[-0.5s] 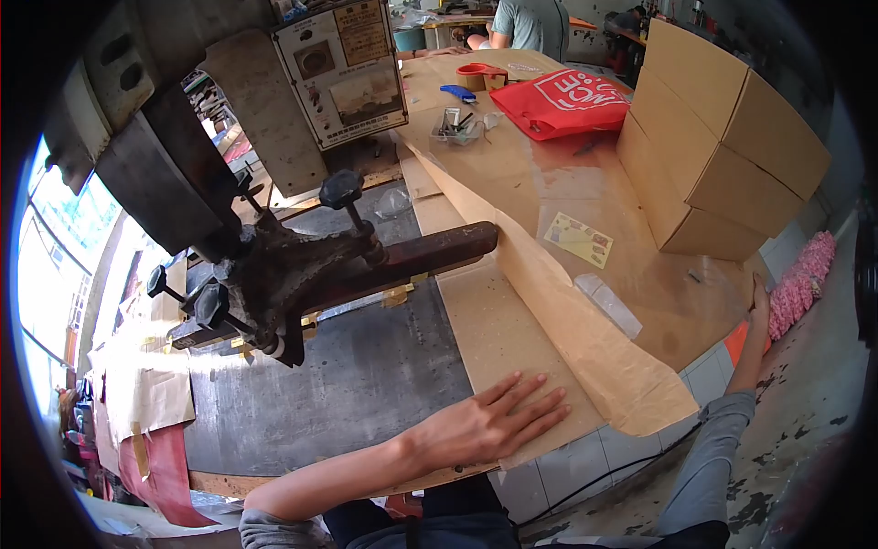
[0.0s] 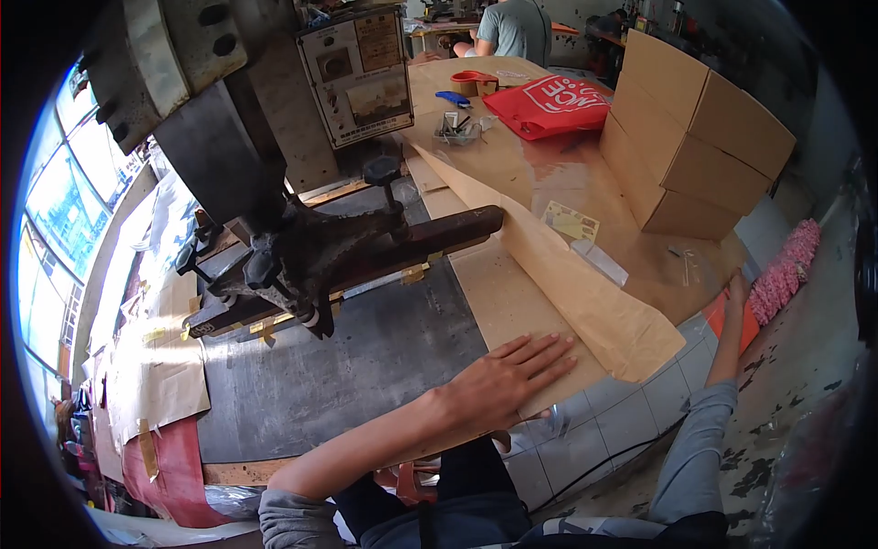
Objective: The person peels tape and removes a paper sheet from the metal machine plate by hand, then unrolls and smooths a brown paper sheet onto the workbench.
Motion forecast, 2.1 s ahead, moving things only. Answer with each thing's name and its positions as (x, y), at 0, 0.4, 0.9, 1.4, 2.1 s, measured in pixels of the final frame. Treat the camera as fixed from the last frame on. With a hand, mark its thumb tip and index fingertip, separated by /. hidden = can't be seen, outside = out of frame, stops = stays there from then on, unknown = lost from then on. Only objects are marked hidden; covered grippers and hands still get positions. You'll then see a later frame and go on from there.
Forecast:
small piece of clear tape: hidden (750, 284) (540, 382) (516, 383) (512, 381)
left hand: (548, 419)/(575, 356) (536, 428)/(585, 376) (528, 412)/(519, 345) (509, 406)/(507, 347) (509, 412)/(516, 357)
right hand: (735, 265)/(730, 270) (757, 284)/(750, 279) (539, 389)/(542, 375) (510, 430)/(521, 378) (518, 403)/(527, 374)

